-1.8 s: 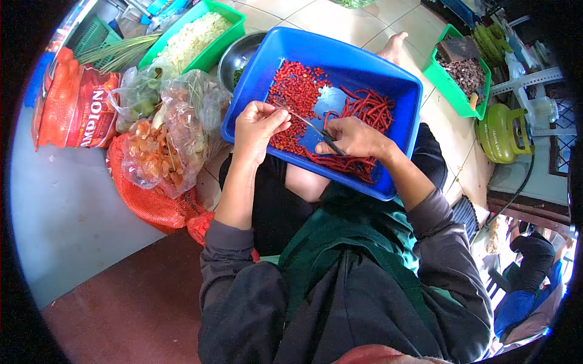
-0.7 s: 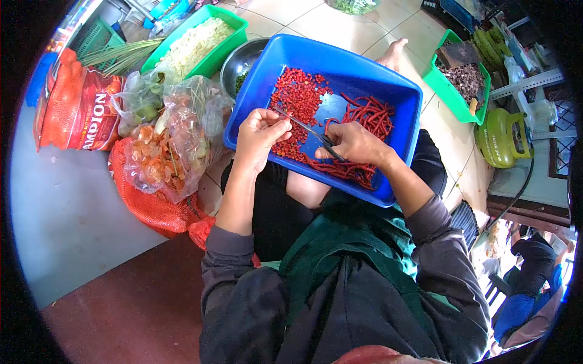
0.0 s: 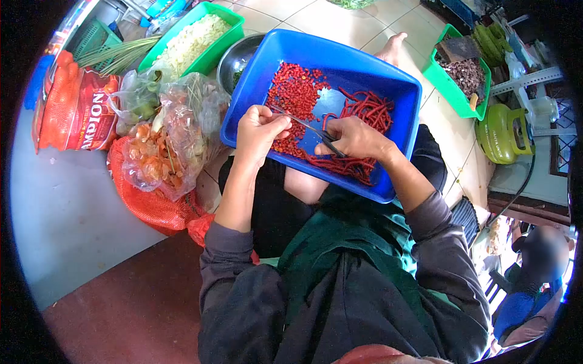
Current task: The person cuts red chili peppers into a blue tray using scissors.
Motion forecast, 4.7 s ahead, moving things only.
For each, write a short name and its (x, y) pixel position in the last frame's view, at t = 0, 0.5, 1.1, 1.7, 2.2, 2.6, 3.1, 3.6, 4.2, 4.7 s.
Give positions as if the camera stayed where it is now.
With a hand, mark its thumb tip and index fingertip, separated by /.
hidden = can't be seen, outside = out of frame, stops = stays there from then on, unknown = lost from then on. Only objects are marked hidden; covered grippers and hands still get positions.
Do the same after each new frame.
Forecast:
black-handled scissors: (313, 129) (359, 92) (373, 104) (312, 133) (300, 134) stops
curved red chili pepper: hidden hidden hidden (273, 102) (262, 113) (261, 111) (262, 110) stops
left hand: (284, 117)/(272, 113) (289, 97)/(292, 89) (325, 114)/(323, 111) (270, 103)/(266, 100) (263, 114)/(258, 114) (262, 111)/(257, 112) (263, 110)/(258, 110) (267, 110)/(262, 110) stops
right hand: (318, 151)/(339, 143) (355, 115)/(370, 115) (369, 130)/(384, 131) (310, 157)/(329, 159) (295, 159)/(319, 158) (298, 157)/(320, 158) (302, 151)/(325, 155) (298, 151)/(323, 153) unknown

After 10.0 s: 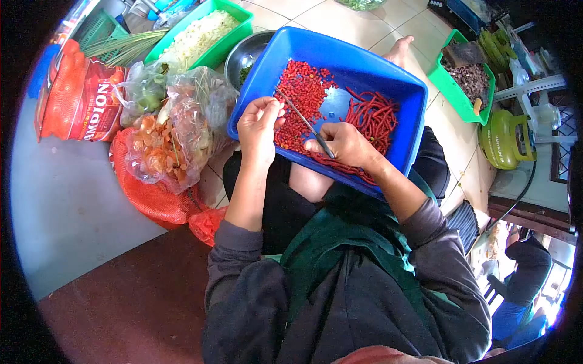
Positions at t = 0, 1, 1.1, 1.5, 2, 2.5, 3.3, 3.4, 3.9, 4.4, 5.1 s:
black-handled scissors: (311, 126) (390, 96) (394, 101) (399, 107) (364, 122) (320, 125) (317, 124) (315, 125) (317, 121) (313, 126) (313, 125)
green chili pepper: hidden (347, 140) (347, 140) (333, 124) (310, 100) (291, 114) (285, 113) (286, 114) (285, 109) stops
left hand: (274, 102)/(273, 100) (320, 108)/(323, 103) (340, 126)/(344, 120) (340, 136)/(341, 132) (301, 111)/(301, 101) (285, 124)/(289, 108) (282, 121)/(284, 105) (283, 121)/(286, 107) (280, 118)/(283, 105) stops
right hand: (305, 146)/(331, 149) (380, 117)/(394, 122) (385, 121)/(398, 126) (391, 128)/(401, 130) (362, 145)/(377, 146) (323, 150)/(342, 144) (319, 149)/(340, 146) (317, 149)/(337, 146) (317, 143)/(338, 143) (313, 146)/(336, 146) (312, 144)/(335, 145)

